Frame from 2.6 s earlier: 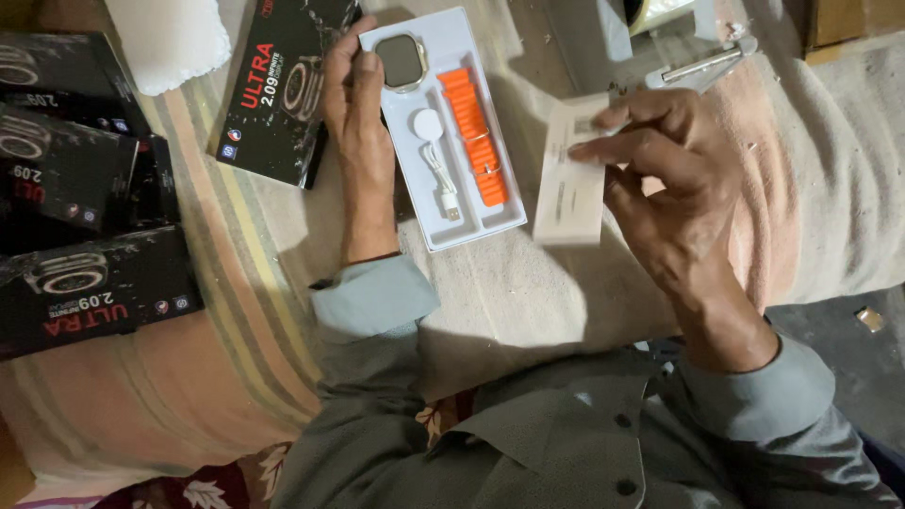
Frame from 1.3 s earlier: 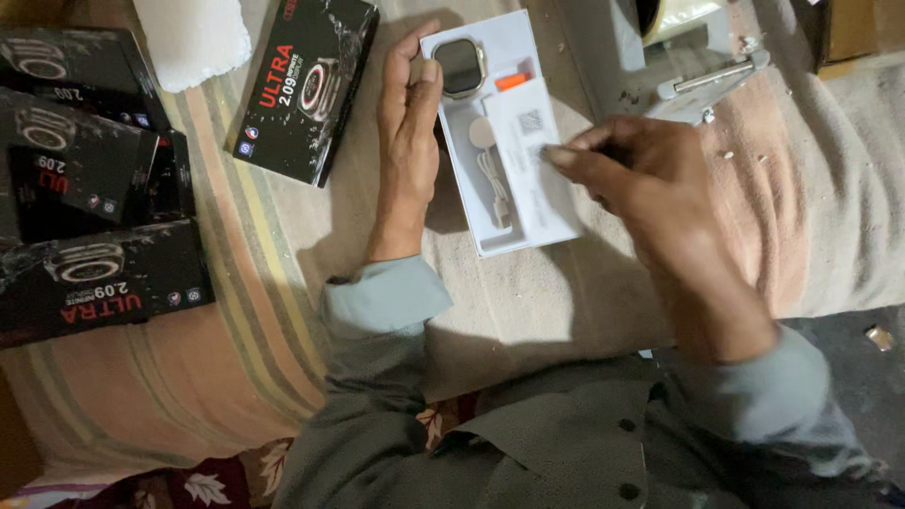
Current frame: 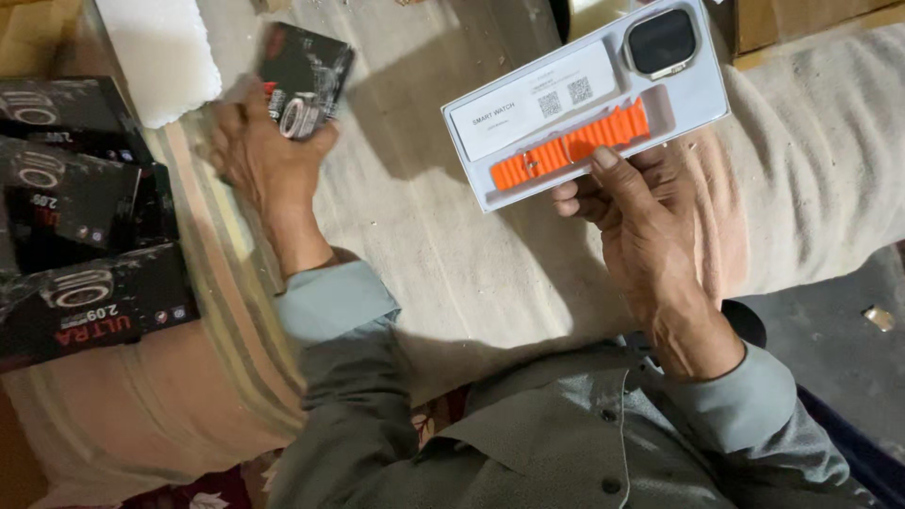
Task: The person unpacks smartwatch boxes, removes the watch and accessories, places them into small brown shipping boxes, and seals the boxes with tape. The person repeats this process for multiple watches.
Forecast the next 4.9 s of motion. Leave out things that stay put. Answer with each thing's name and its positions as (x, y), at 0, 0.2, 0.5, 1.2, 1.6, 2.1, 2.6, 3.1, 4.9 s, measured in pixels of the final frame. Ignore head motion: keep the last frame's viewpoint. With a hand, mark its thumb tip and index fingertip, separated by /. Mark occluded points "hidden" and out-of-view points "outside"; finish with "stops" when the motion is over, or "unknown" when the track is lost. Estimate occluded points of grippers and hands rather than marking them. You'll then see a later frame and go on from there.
white tray with smartwatch and orange strap: (584, 106) (570, 113) (567, 141) (577, 163) (627, 141) hidden hidden hidden hidden
white instruction leaflet: (534, 99) (522, 109) (553, 129) hidden hidden hidden hidden hidden hidden
black ULTRA smartwatch box: (297, 92) (359, 104) (518, 90) (581, 111) (628, 124) (546, 143) (463, 142) (476, 119) (464, 125)
left hand: (336, 131)/(262, 79) (383, 143)/(321, 63) (510, 176)/(477, 29) (581, 174)/(570, 78) (572, 245)/(622, 75) (537, 236)/(566, 99) (448, 226)/(491, 108) (460, 186)/(483, 101) (448, 53)/(450, 45)
right hand: (602, 153)/(583, 145) (588, 170)/(574, 158) (574, 185)/(562, 173) (587, 199)/(569, 185) (620, 194)/(605, 168) (575, 183)/(555, 166) (516, 173)/(493, 183) (514, 133)/(491, 151) (496, 172)/(499, 131)

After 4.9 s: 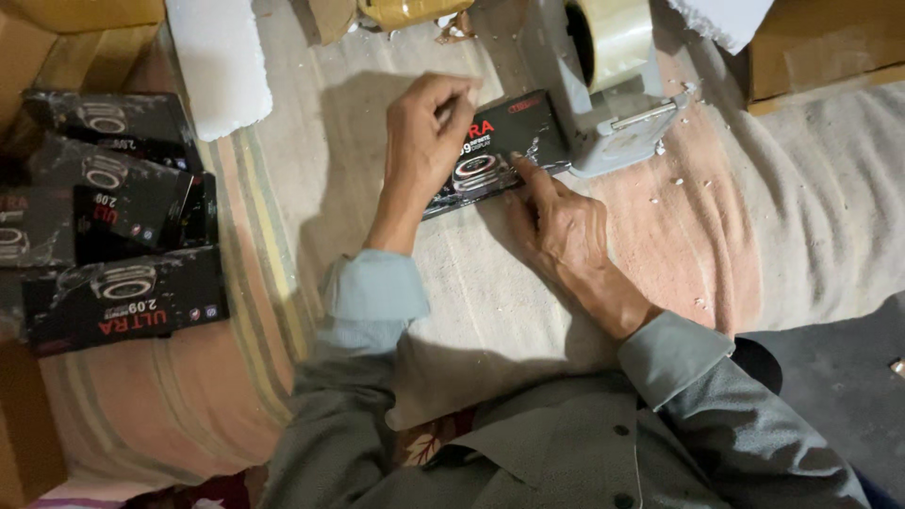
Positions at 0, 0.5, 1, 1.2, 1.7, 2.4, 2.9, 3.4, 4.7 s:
black ULTRA smartwatch box: (484, 153) (509, 150) (486, 156) (467, 181) (467, 181) (467, 181) (467, 181) (482, 145) (616, 144)
small brown shipping box: hidden hidden outside (439, 64) (460, 197) (472, 207) (429, 202) (396, 202) (482, 199)
left hand: (472, 92)/(474, 85) outside outside (393, 50)/outside (524, 139)/(494, 65) (490, 97)/(495, 102) (367, 86)/(404, 111) (335, 114)/(368, 130) (531, 65)/(519, 88)
right hand: (511, 195)/(514, 158) (514, 202)/(518, 169) (513, 183)/(522, 144) (497, 138)/(513, 89) (561, 141)/(533, 179) (566, 152)/(544, 135) (560, 251)/(546, 247) (533, 155)/(519, 168) (645, 182)/(652, 171)

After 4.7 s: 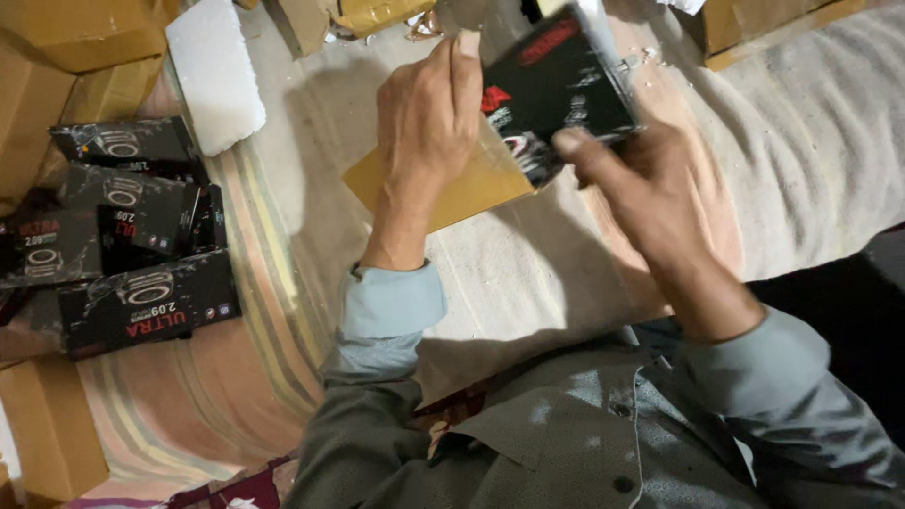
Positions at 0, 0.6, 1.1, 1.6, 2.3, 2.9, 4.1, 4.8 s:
black ULTRA smartwatch box: (537, 99) (491, 112) (482, 112) (471, 113) (496, 121) hidden hidden hidden
small brown shipping box: (445, 173) (456, 148) (412, 208) (478, 140) (490, 151) (482, 157) (409, 146) (414, 153)
left hand: (463, 47)/(466, 72) (465, 50)/(475, 59) (452, 131)/(453, 97) (403, 74)/(384, 33) (447, 86)/(467, 79) (445, 149)/(441, 119) (568, 129)/(507, 73) (569, 131)/(513, 84)
right hand: (578, 133)/(590, 125) (496, 175)/(556, 121) (490, 221)/(508, 216) (543, 133)/(524, 100) (562, 91)/(529, 91) (502, 183)/(497, 132) (636, 37)/(643, 36) (605, 82)/(613, 106)

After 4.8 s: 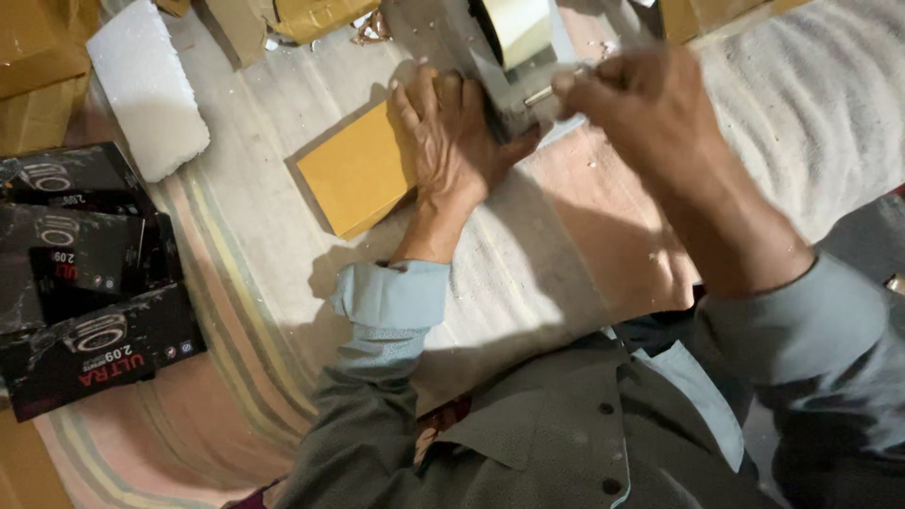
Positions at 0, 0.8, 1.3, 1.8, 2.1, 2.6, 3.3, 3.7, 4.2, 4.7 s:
small brown shipping box: (371, 167) (380, 162) (377, 171) (370, 168) (371, 166) (361, 174) (426, 210) (421, 226) (479, 243) (423, 209)
piece of clear tape: (560, 82) (568, 123) (491, 205) (432, 151) (436, 140) hidden hidden hidden hidden hidden
left hand: (532, 133)/(469, 86) (541, 136)/(471, 89) (462, 219)/(394, 143) (457, 210)/(393, 144) (468, 214)/(400, 132) (429, 188)/(360, 86) (430, 199)/(350, 162) (378, 188)/(353, 184) (452, 237)/(440, 182) (453, 200)/(377, 164)
right hand: (569, 88)/(578, 111) (558, 120)/(559, 136) (502, 196)/(513, 219) (436, 154)/(461, 170) (441, 170)/(459, 157) (447, 197)/(467, 155) (485, 194)/(482, 136) (471, 227)/(467, 165) (520, 171)/(479, 167) (489, 198)/(466, 194)

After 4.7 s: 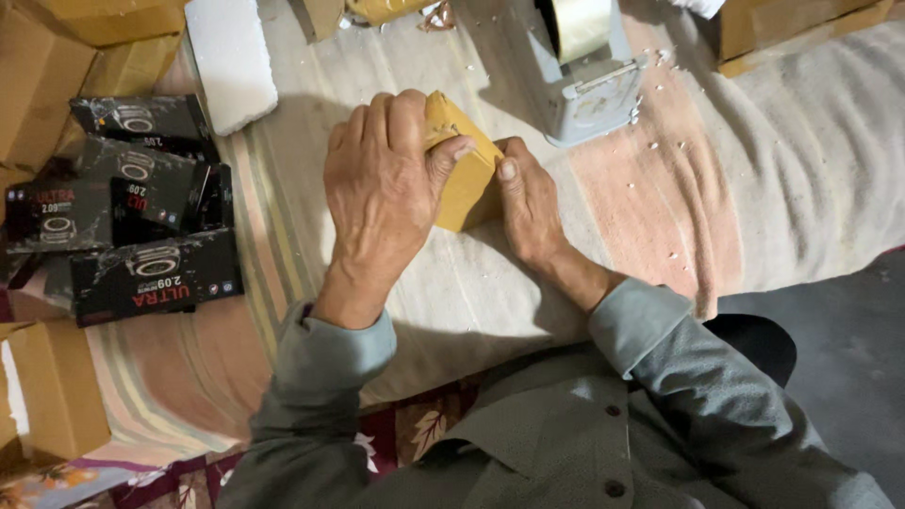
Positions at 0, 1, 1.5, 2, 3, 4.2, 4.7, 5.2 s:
small brown shipping box: (452, 163) (437, 219) (605, 208) (780, 112) outside outside stops
left hand: (479, 150)/(419, 109) (353, 191)/(357, 200) (358, 146)/(414, 130) (449, 145)/(445, 143) (456, 149)/(447, 151) unknown
right hand: (511, 161)/(493, 166) (520, 170)/(525, 133) (738, 219)/(754, 166) unknown

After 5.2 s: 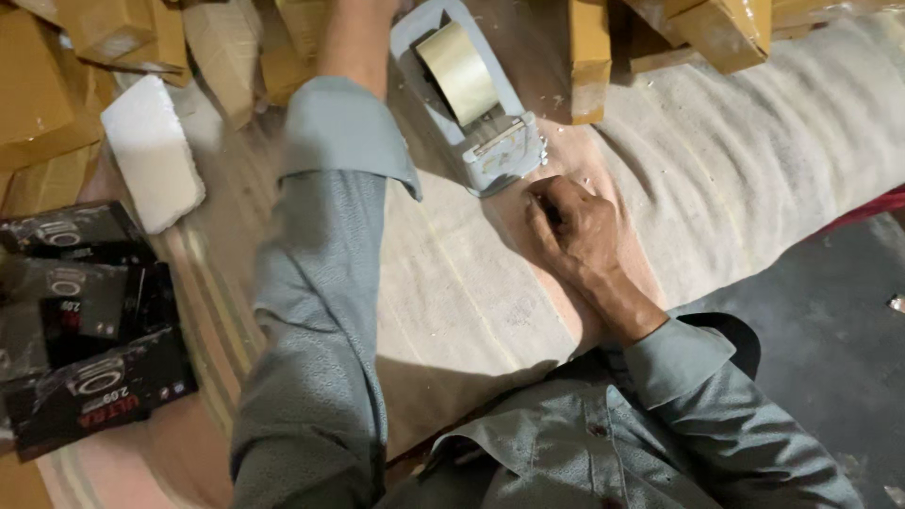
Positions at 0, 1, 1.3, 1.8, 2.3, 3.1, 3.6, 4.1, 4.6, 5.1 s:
small brown shipping box: hidden (281, 245) (262, 257) stops
black ULTRA smartwatch box: (102, 393) (102, 393) (102, 393) (82, 399) (126, 358) (223, 276) (395, 224) (337, 271) (335, 282) (349, 301)
left hand: outside (293, 308)/(315, 305) (276, 292)/(271, 283) (193, 331)/(162, 340) (228, 320)/(222, 303) (254, 186)/(260, 188) (371, 221)/(303, 200) (348, 244)/(336, 261) (375, 260)/(367, 253) (384, 261)/(376, 251)
right hand: (532, 205)/(534, 196) (520, 208)/(520, 196) (519, 209)/(522, 205) (504, 212)/(506, 206) (497, 210)/(505, 209) (436, 324)/(419, 241) (472, 213)/(475, 193) (453, 288)/(414, 252) (436, 266)/(438, 240) (417, 295)/(443, 239)

